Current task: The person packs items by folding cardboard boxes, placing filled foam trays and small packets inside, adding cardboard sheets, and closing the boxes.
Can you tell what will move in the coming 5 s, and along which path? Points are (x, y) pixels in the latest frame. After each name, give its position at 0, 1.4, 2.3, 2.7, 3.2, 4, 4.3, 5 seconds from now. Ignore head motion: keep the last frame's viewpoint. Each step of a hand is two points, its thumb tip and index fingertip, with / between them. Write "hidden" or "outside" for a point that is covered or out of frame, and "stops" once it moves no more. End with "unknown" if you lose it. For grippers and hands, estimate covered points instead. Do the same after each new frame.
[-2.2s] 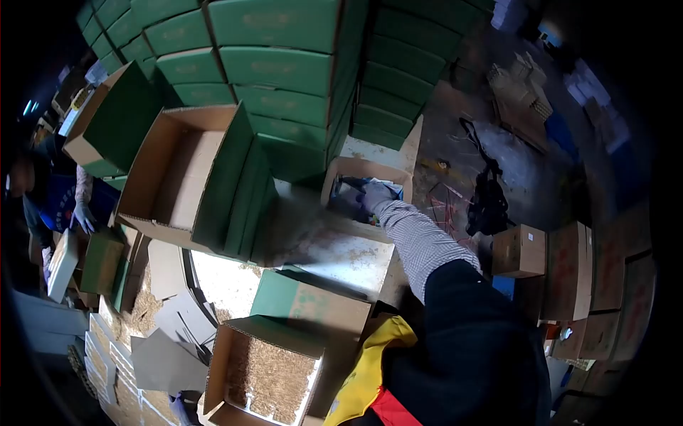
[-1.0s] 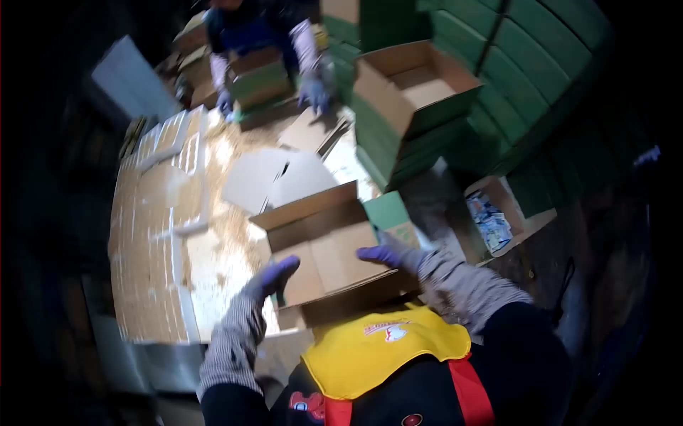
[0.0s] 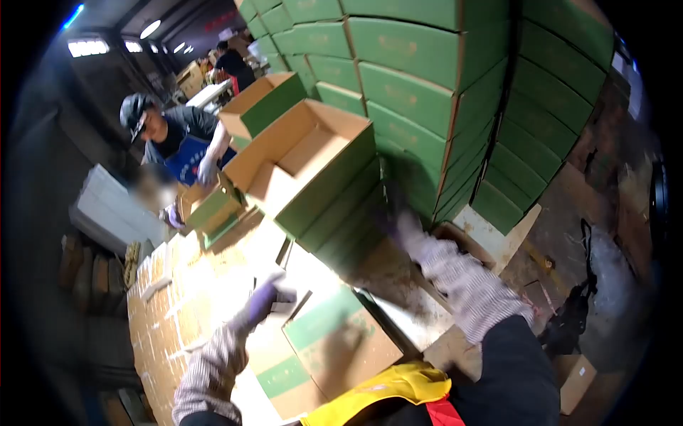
green and brown cardboard box: (326, 357) (265, 364) (321, 334) (294, 348) (305, 336) (291, 362) stops
filled white foam tray: hidden outside (219, 412) (233, 424) (237, 360) (297, 367) (293, 361) (293, 361)
gray cardboard sheet: hidden hidden (228, 305) (228, 305) (245, 302) (276, 295) (262, 299) (191, 337)
left hand: (276, 277)/(291, 289) (259, 383)/(226, 359) outside outside (187, 387)/(186, 388) (251, 311)/(247, 307) (245, 315)/(245, 309) (195, 368)/(190, 365)
right hand: (375, 210)/(381, 188) (282, 349)/(259, 317) (315, 317)/(316, 292) (289, 320)/(295, 295) (291, 304)/(289, 287) (308, 320)/(309, 304) (445, 277)/(453, 271) (470, 250)/(476, 244)

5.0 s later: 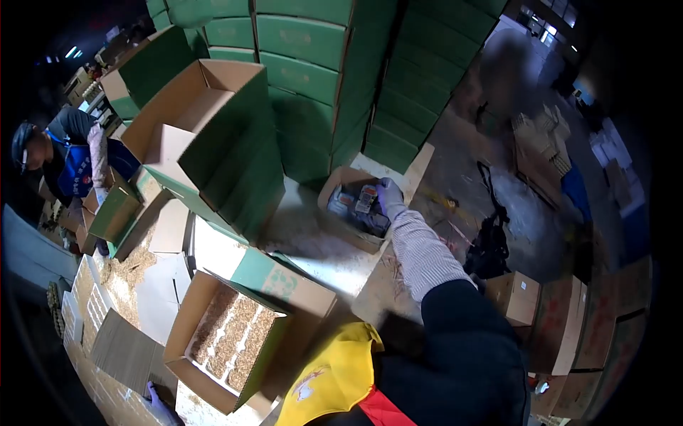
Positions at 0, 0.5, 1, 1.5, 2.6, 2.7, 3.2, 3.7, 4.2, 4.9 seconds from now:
green and brown cardboard box: (229, 341) (229, 341) (229, 341) (233, 340) (190, 98) stops
green and brown cardboard box: (283, 293) (283, 293) (283, 293) (283, 293) (255, 328) (252, 328) (216, 353) (231, 340) (244, 341) (274, 305)
filled white foam tray: (145, 412) (145, 412) (145, 412) (145, 412) (145, 412) (145, 412) (145, 412) (145, 412) (145, 412) (156, 400)
gray cardboard sheet: (130, 357) (131, 338) (235, 336) (244, 338) hidden hidden hidden hidden hidden hidden
small blue packet: (366, 198) (244, 356) hidden hidden hidden hidden hidden hidden hidden hidden
left hand: (148, 386)/(142, 386) (148, 373)/(144, 369) (248, 376)/(251, 359) (216, 364)/(225, 359) (274, 399)/(243, 374) (278, 404)/(248, 380) (149, 376)/(133, 351) (239, 405)/(222, 384) (173, 368)/(177, 353) (164, 422)/(171, 421)
right hand: (374, 185)/(378, 179) (227, 339)/(222, 334) (295, 220)/(289, 204) (252, 321)/(248, 293) (312, 314)/(279, 287) (319, 325)/(284, 308) (224, 302)/(213, 310) (251, 321)/(233, 314) (246, 284)/(230, 281) (242, 294)/(236, 273)

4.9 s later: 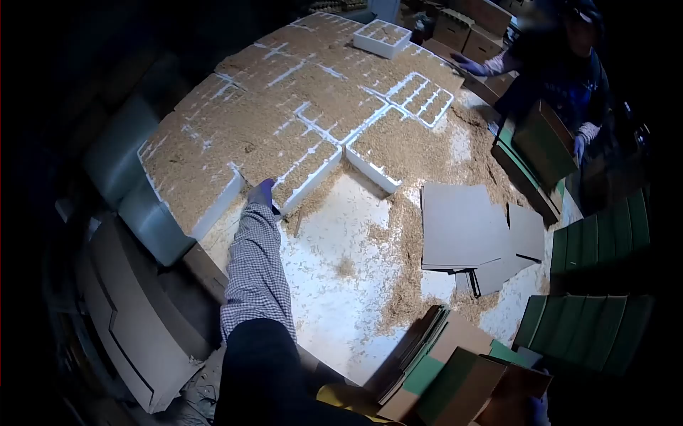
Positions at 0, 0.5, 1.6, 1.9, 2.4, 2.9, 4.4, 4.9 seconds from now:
green and brown cardboard box: (443, 357) (443, 357) (443, 357) (443, 357) (443, 357) (443, 357) (443, 357) (471, 382)
filled white foam tray: (302, 170) (309, 255) (490, 401) (481, 398) (481, 398) (481, 398) hidden hidden
gray cardboard sheet: (459, 226) (459, 226) (459, 226) (471, 231) (467, 241) (452, 225) hidden hidden
left hand: (269, 181)/(270, 191) (266, 285)/(283, 279) (523, 359)/(514, 343) (450, 237)/(433, 229) (448, 238)/(435, 228) (417, 233)/(410, 225) unknown
right hand: (527, 394)/(534, 375) (540, 391)/(556, 370) (555, 385)/(552, 369) (539, 416)/(539, 408) (527, 421)/(526, 420) (526, 425)/(540, 407) unknown

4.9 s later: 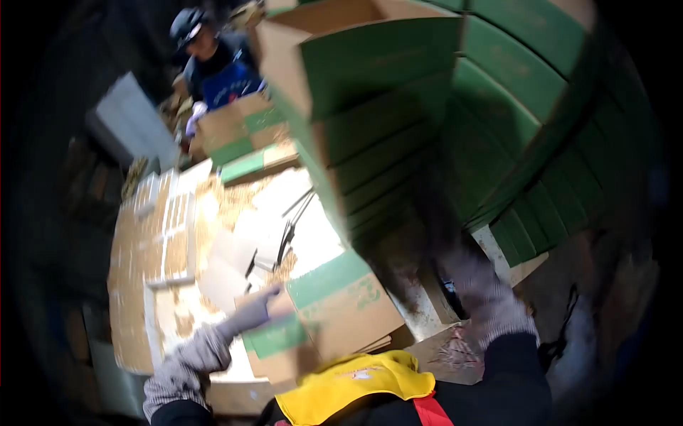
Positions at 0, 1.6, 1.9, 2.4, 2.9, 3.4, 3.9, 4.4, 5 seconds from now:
green and brown cardboard box: (320, 317) (286, 313) (314, 306) (307, 313) (266, 309) (276, 314) (270, 318) stops
filled white foam tray: (173, 259) (173, 259) (173, 259) (175, 286) (168, 295) (271, 317) (272, 323) stops
gray cardboard sheet: hidden (221, 285) (221, 285) (221, 285) (221, 285) (221, 285) (222, 272) (201, 269) (189, 278)
left hand: (279, 303)/(278, 274) (227, 292)/(238, 287) (189, 278)/(194, 283) (173, 302)/(180, 300) (137, 306)/(139, 308) (232, 325)/(228, 323) (216, 282)/(213, 281) (187, 286)/(184, 280) (188, 309)/(193, 305)
right hand: (409, 234)/(415, 196) (312, 294)/(301, 281) (323, 289)/(328, 274) (319, 285)/(324, 274) (278, 257)/(280, 252) (292, 260)/(290, 259) (376, 283)/(377, 273) (450, 267)/(458, 261) (466, 270)/(470, 269)

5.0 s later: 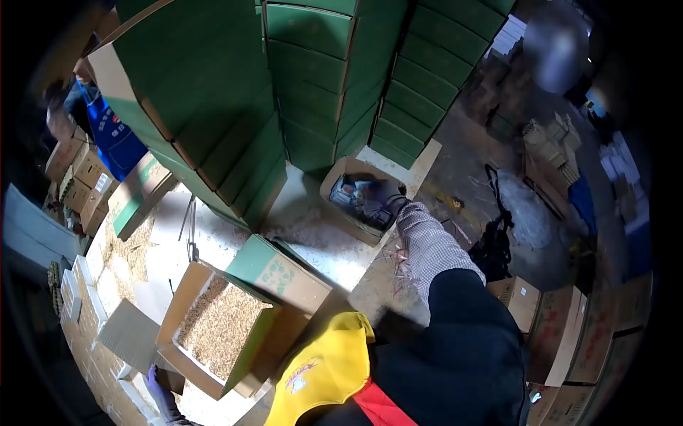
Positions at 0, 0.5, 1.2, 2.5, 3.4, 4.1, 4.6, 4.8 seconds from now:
green and brown cardboard box: (217, 328) (217, 328) (217, 328) (94, 222) (195, 18) hidden hidden hidden
gray cardboard sheet: (133, 335) (138, 348) (121, 325) hidden hidden hidden hidden hidden
small blue packet: hidden (364, 186) (199, 322) hidden hidden hidden hidden hidden
stack of green boxes: (219, 154) (219, 154) (219, 154) (219, 154) (239, 115) (258, 97) stops
left hand: (152, 366)/(154, 361) (152, 372)/(154, 364) (153, 354)/(143, 340) (99, 295)/(98, 280) (259, 185)/(248, 179) (243, 282)/(235, 280) outside outside
right hand: (363, 187)/(367, 186) (368, 186)/(373, 186) (206, 319)/(206, 300) (297, 21)/(297, 10) outside (266, 136)/(250, 117) (181, 423)/(170, 425) outside

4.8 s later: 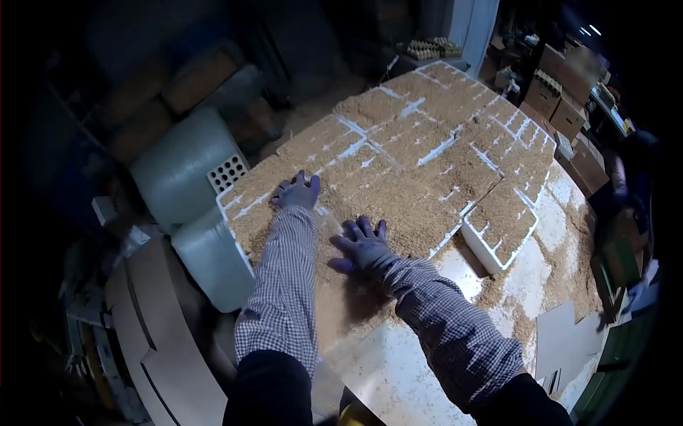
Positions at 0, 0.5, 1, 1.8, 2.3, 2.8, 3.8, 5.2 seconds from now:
block of filled foam trays: (336, 218) (349, 249) (357, 259) (381, 268) (381, 268) (381, 268) (381, 268) hidden
row of filled foam trays: (427, 160) (427, 160) (427, 160) (410, 170) (431, 197) (462, 228) (462, 228) hidden
row of filled foam trays: hidden (450, 128) (450, 128) (450, 128) (450, 128) (450, 128) (499, 160) hidden
left hand: (317, 181)/(301, 175) (343, 204)/(324, 194) (346, 205)/(330, 198) (365, 104)/(354, 99) (387, 123)/(374, 116) (404, 94)/(401, 94) (439, 128)/(445, 121) unknown
right hand: (338, 265)/(336, 240) (347, 297)/(356, 273) (340, 287)/(351, 265) (390, 138)/(404, 134) (424, 165)/(437, 158) (457, 215)/(474, 204) (452, 217)/(471, 210) unknown

